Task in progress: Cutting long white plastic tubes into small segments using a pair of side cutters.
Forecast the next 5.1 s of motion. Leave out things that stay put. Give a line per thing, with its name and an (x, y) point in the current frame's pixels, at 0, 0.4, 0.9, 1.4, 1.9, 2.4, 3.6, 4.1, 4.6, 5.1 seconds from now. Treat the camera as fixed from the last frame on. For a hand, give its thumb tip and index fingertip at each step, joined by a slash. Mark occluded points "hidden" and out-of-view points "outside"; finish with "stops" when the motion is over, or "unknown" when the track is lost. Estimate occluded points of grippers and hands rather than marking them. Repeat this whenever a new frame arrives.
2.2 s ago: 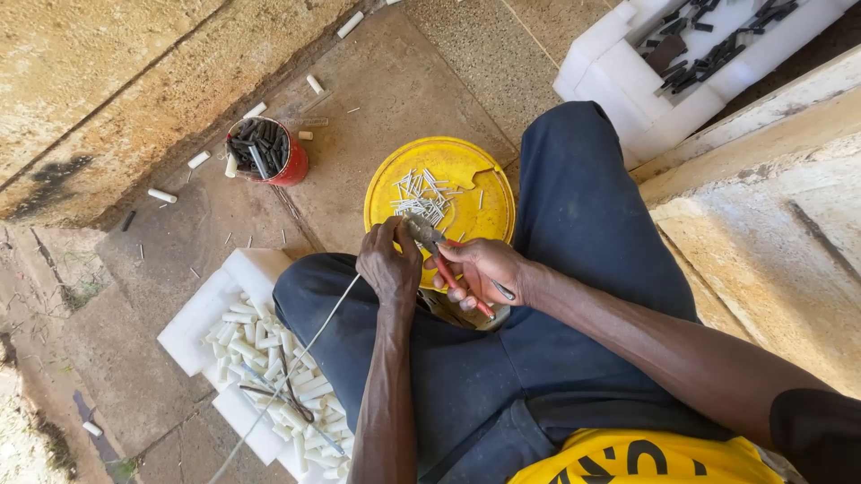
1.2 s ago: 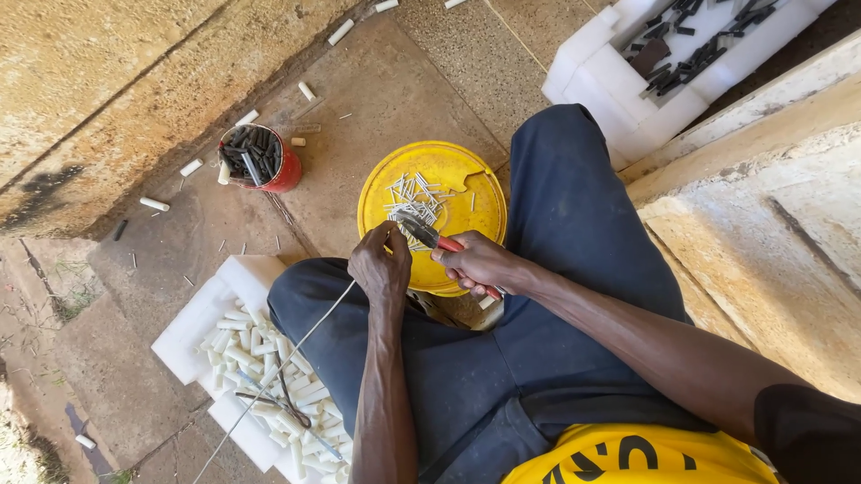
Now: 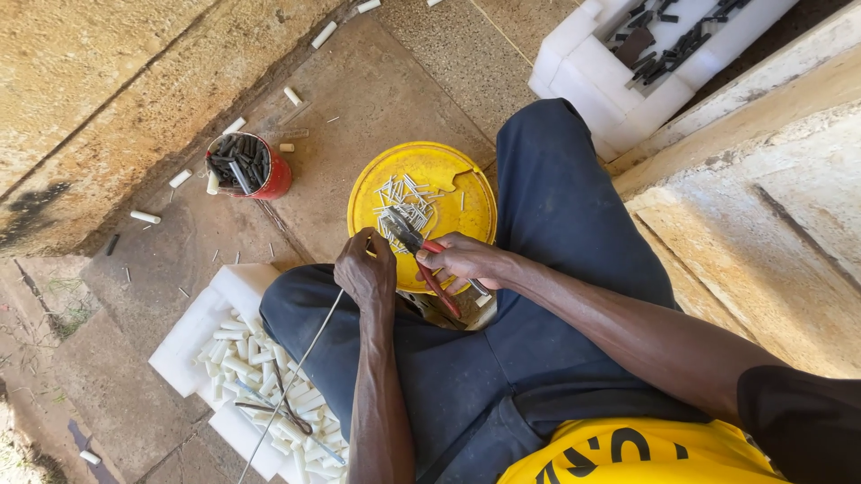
red-handled cutting pliers: (420, 249) (420, 251) (415, 251) (414, 250) (414, 250) (413, 248) (424, 224) (435, 234) (429, 253) (420, 259)
long thin white tube: (288, 382) (271, 405) (252, 407) (243, 411) (261, 401) (295, 367) (322, 345) (308, 232) (317, 358) (317, 372)
left hand: (371, 236)/(372, 231) (369, 238)/(372, 233) (371, 243)/(377, 237) (372, 238)/(372, 237) (371, 244)/(372, 240) (367, 244)/(368, 240) (368, 240)/(370, 237) (304, 256)/(314, 246) (356, 253)/(362, 247) (354, 251)/(356, 246)
right hand: (419, 256)/(420, 262) (424, 271)/(434, 273) (421, 271)/(429, 270) (418, 266)/(424, 269) (419, 263)/(421, 264) (417, 264)/(421, 266) (430, 243)/(434, 242) (436, 251)/(444, 257) (433, 273)/(434, 278) (427, 276)/(423, 279)

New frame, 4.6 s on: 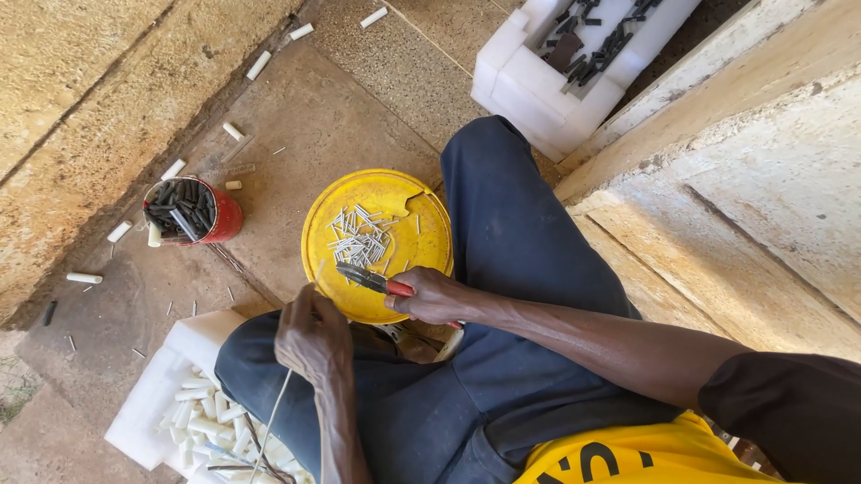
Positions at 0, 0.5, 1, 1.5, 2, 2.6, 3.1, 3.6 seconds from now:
red-handled cutting pliers: (385, 285) (378, 290) (383, 276) (371, 265) (383, 267) (387, 267) (382, 285) (384, 277)
long thin white tube: (273, 414) (275, 429) (277, 427) (289, 466) outside (201, 449) (195, 452) (204, 454)
left hand: (307, 295)/(313, 287) (306, 292)/(307, 286) (312, 296)/(313, 289) (306, 324)/(309, 313) (317, 319)/(315, 301) (321, 303)/(328, 289) (324, 287)/(329, 277) (332, 285)/(336, 274)
right hand: (391, 306)/(393, 310) (386, 308)/(384, 310) (389, 292)/(399, 296) (388, 273)/(387, 262) (392, 275)/(398, 275) (394, 280)/(389, 273) (387, 305)/(404, 311) (389, 296)/(410, 303)

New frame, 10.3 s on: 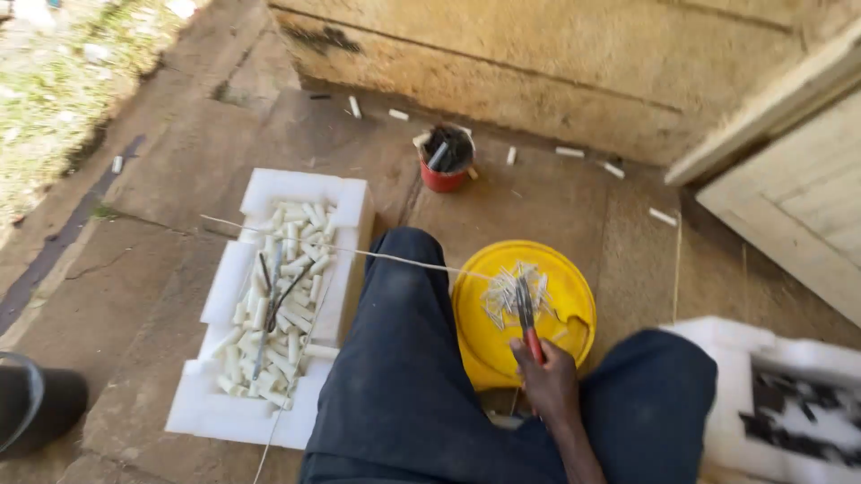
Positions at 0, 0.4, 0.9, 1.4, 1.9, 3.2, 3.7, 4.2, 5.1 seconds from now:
long thin white tube: (352, 251) (343, 277) (352, 276) (336, 315) (321, 318) (328, 309) (320, 309) (311, 313) (318, 317)
right hand: (517, 344)/(519, 361) (506, 348)/(517, 369) (519, 350)/(528, 374) (519, 349)/(514, 356) (517, 349)/(524, 368) (515, 346)/(520, 363) (512, 344)/(514, 361) (514, 340)/(523, 339) (518, 349)/(514, 358)

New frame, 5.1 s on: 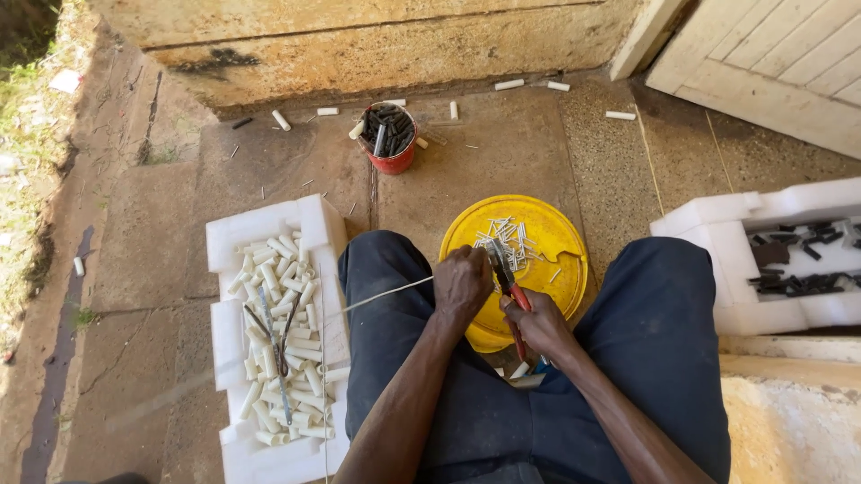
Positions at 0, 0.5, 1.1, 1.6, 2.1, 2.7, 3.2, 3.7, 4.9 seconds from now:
long thin white tube: (301, 328) (294, 317) (354, 305) (361, 311) (322, 329) (313, 336) (314, 336) (311, 329) (336, 317)

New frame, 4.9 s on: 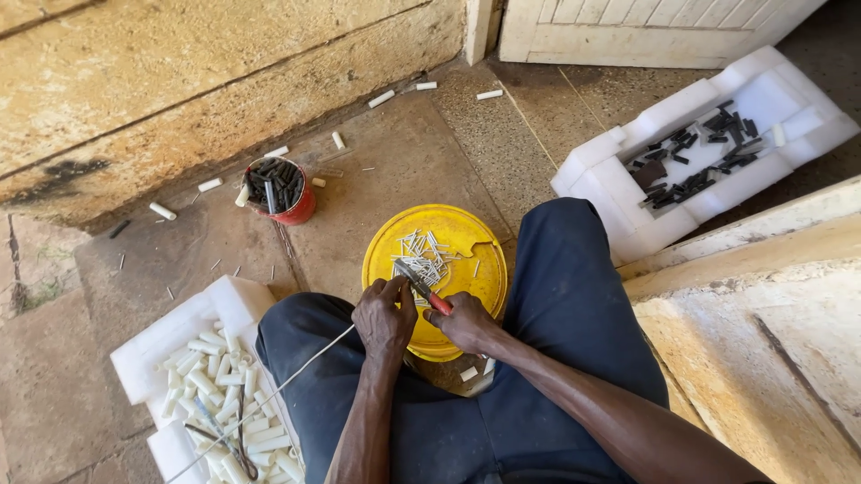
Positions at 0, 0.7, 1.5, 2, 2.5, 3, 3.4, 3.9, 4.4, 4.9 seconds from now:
long thin white tube: (266, 399) (255, 414) (265, 402) (250, 423) (245, 431) (244, 424) (252, 404) (253, 399) (253, 398) (250, 405)
right hand: (434, 319)/(445, 326) (442, 323)/(444, 330) (444, 320)/(444, 312) (437, 312)/(436, 321) (437, 311)/(435, 311) (430, 312)/(430, 317) stops

